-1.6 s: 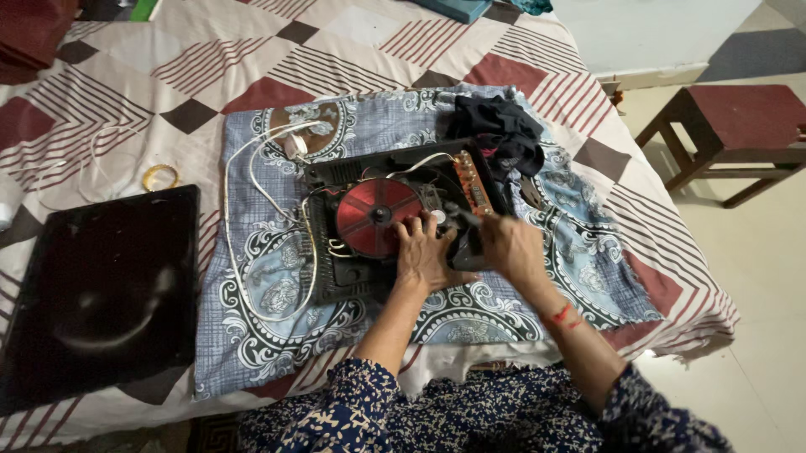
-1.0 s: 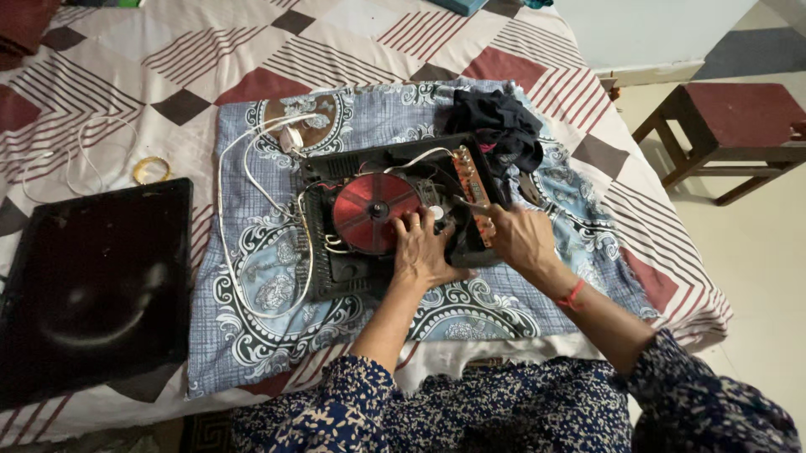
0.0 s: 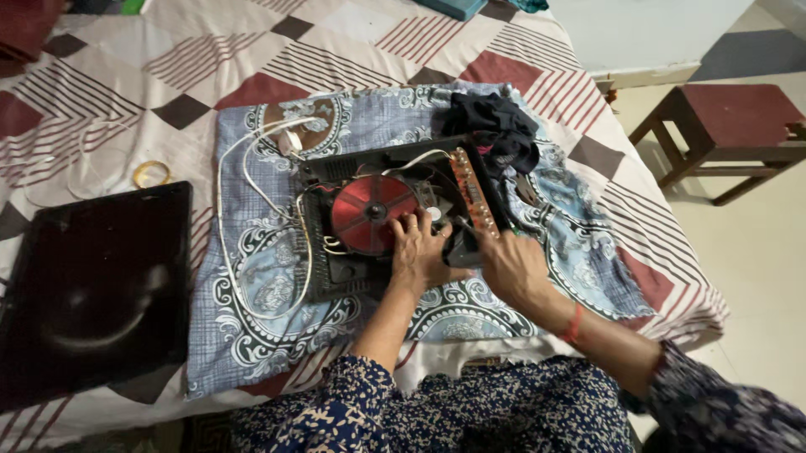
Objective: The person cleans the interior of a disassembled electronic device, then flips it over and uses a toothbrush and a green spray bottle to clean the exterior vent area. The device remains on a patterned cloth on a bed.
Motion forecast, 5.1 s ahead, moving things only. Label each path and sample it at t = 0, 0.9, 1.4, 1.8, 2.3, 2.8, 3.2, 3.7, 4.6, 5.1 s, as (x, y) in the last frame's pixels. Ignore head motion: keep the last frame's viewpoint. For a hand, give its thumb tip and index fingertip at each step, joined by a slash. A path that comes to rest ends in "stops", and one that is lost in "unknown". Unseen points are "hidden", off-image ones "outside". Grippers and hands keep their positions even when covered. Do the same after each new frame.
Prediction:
grey toothbrush: (475, 233) (466, 242) (442, 250) (423, 251) (420, 251) (394, 266) (387, 268) (385, 266) (362, 278) (338, 269)
left hand: (470, 278)/(449, 224) (370, 221)/(363, 200) (367, 226)/(362, 201) (367, 231)/(362, 204) (369, 230)/(364, 204) (354, 223)/(357, 204) (350, 218)/(352, 201) (315, 235)/(319, 236) (306, 224)/(306, 250) (304, 221)/(309, 239)
right hand: (494, 251)/(494, 238) (481, 246)/(481, 240) (459, 258)/(464, 246) (440, 249)/(435, 246) (441, 254)/(442, 245) (415, 268)/(407, 268) (419, 272)/(406, 270) (397, 267)/(403, 267) (374, 300)/(381, 292) (357, 308)/(352, 291)

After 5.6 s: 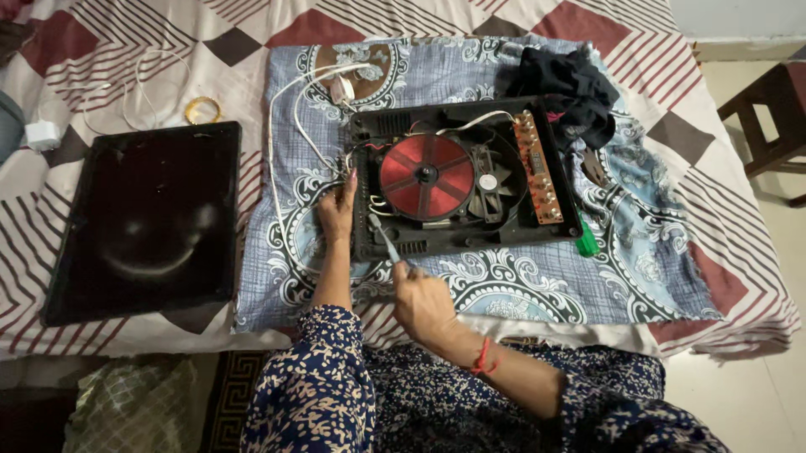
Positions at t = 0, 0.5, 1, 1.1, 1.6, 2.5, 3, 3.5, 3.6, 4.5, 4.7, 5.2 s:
grey toothbrush: (389, 247) (454, 236) (451, 245) (465, 244) (454, 243) (469, 253) (505, 221) (464, 222) (472, 221) (527, 207) (521, 232) (517, 235)
right hand: (402, 288)/(401, 271) (474, 249)/(474, 245) (477, 261)/(474, 254) (493, 257)/(492, 250) (473, 261)/(476, 261) (476, 264)/(476, 265) (540, 217)/(533, 209) (495, 218)/(490, 213) (502, 223)/(498, 216) (568, 204)/(563, 199) (553, 224)/(553, 223) (560, 227)/(549, 230)

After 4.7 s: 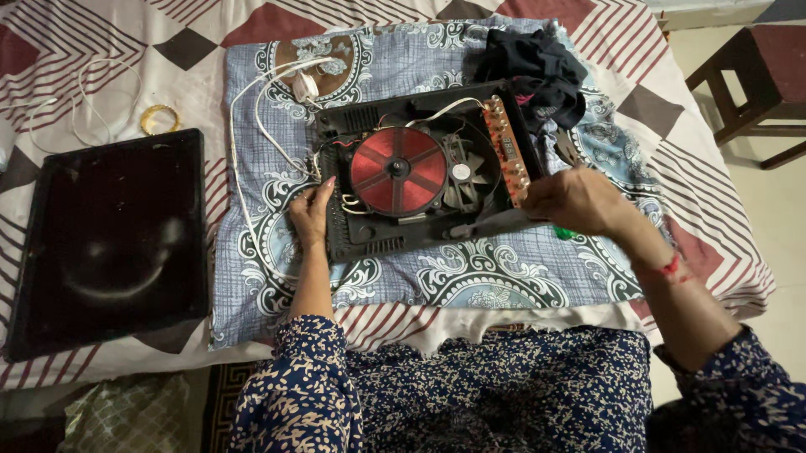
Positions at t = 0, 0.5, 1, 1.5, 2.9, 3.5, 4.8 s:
grey toothbrush: (499, 221) (499, 223) (557, 207) (537, 227) (565, 230) (457, 230) (490, 209)
right hand: (530, 211)/(530, 209) (538, 212)/(528, 216) (581, 204)/(581, 213) (555, 232)/(553, 235) (567, 233)/(573, 241) (485, 227)/(477, 223) (503, 215)/(506, 203)

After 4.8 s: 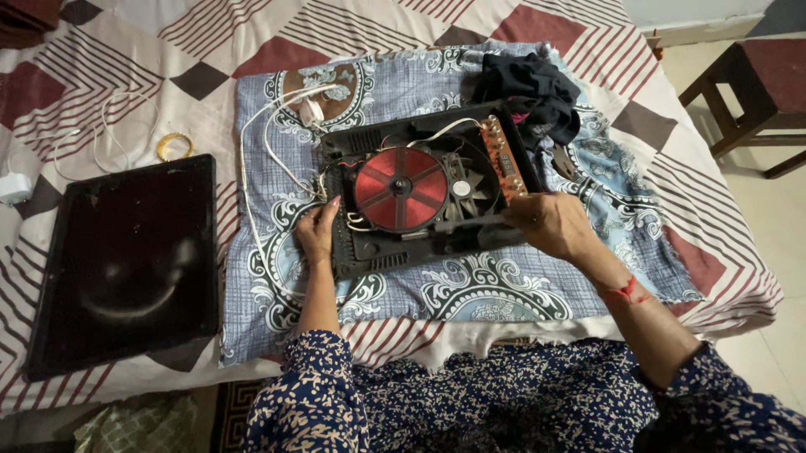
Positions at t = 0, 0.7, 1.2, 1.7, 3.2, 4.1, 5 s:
black induction cooktop body: (432, 187) (432, 190) (434, 183) (425, 93) (431, 197) stops
grey toothbrush: (482, 220) (561, 166) (563, 173) (563, 173) (554, 174) (510, 179) (482, 201)
left hand: (333, 201)/(334, 205) (343, 193)/(339, 199) (349, 181)/(343, 172) (327, 109)/(319, 97) (433, 230)/(395, 173) (464, 226)/(426, 171) (459, 225)/(430, 170)
right hand: (502, 228)/(505, 216) (557, 183)/(567, 174) (543, 182)/(546, 181) (607, 76)/(549, 96) (565, 192)/(568, 190) (522, 200)/(523, 201) (483, 239)/(485, 229)

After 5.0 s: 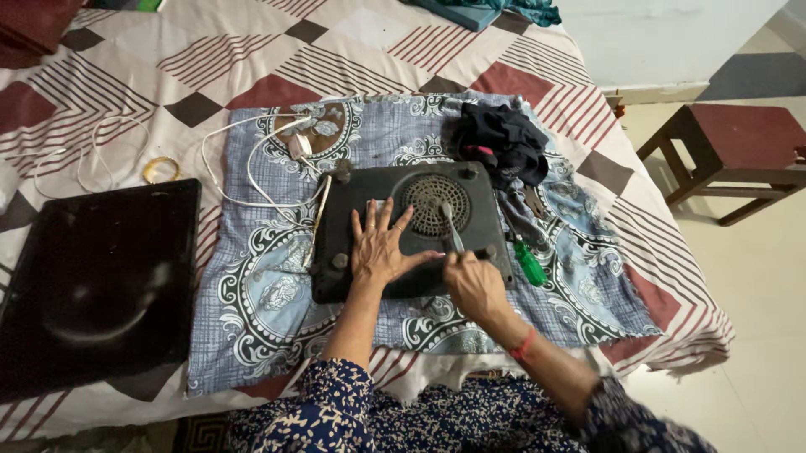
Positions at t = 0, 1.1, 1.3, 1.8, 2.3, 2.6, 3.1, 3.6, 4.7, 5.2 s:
grey toothbrush: (455, 234) (469, 209) (472, 228) (480, 209) (487, 206) (485, 200) (476, 190) (493, 227) (472, 242) (455, 234)
left hand: (434, 257)/(409, 204) (436, 256)/(407, 205) (437, 256)/(406, 205) (437, 254)/(407, 204) (439, 257)/(408, 206) (439, 256)/(408, 205) (438, 256)/(407, 205) (438, 256)/(408, 205) (438, 260)/(373, 199) (438, 258)/(374, 198)
right hand: (458, 272)/(459, 263) (468, 239)/(472, 233) (474, 266)/(479, 255) (483, 230)/(485, 232) (496, 229)/(505, 230) (492, 221)/(503, 221) (486, 212)/(495, 211) (500, 245)/(508, 249) (493, 251)/(495, 253) (490, 236)/(484, 231)

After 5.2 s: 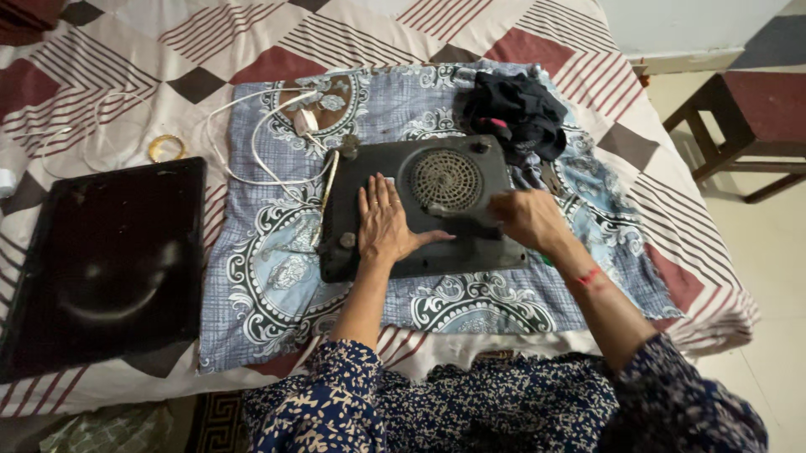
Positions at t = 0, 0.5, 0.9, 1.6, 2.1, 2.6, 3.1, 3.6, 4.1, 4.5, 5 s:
grey toothbrush: (467, 214) (497, 206) (461, 204) (475, 212) (438, 197) (425, 191) (432, 192) (432, 185) (446, 191) (451, 216) (447, 205)
right hand: (503, 216)/(498, 212) (530, 200)/(526, 197) (497, 200)/(495, 197) (514, 210)/(497, 205) (459, 213)/(455, 209) (440, 216)/(442, 215) (445, 220)/(448, 217) (442, 209)/(445, 210) (452, 219)/(458, 217) (460, 250)/(464, 237) (459, 239)/(462, 229)

